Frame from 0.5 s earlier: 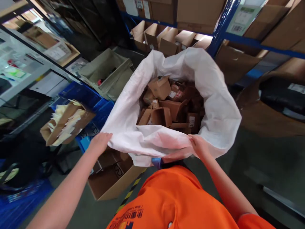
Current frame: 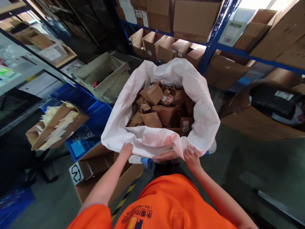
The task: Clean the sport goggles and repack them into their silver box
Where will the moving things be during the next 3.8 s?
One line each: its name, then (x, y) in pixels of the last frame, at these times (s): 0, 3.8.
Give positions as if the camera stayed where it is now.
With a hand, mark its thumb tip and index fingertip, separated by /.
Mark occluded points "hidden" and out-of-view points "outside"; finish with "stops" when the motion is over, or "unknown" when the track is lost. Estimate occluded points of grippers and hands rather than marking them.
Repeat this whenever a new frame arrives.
large white bulk bag of cardboard scraps: (161, 111) outside

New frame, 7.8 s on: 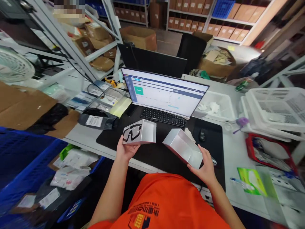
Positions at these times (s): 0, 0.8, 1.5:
silver box sleeve with goggles picture: (139, 133) (177, 158) (220, 170)
silver inner box tray: (183, 148) (212, 189) hidden
left hand: (124, 135)/(132, 134) (170, 148)/(170, 147) (209, 164)/(202, 156)
right hand: (189, 163)/(198, 145) (227, 211)/(225, 183) (241, 204)/(258, 183)

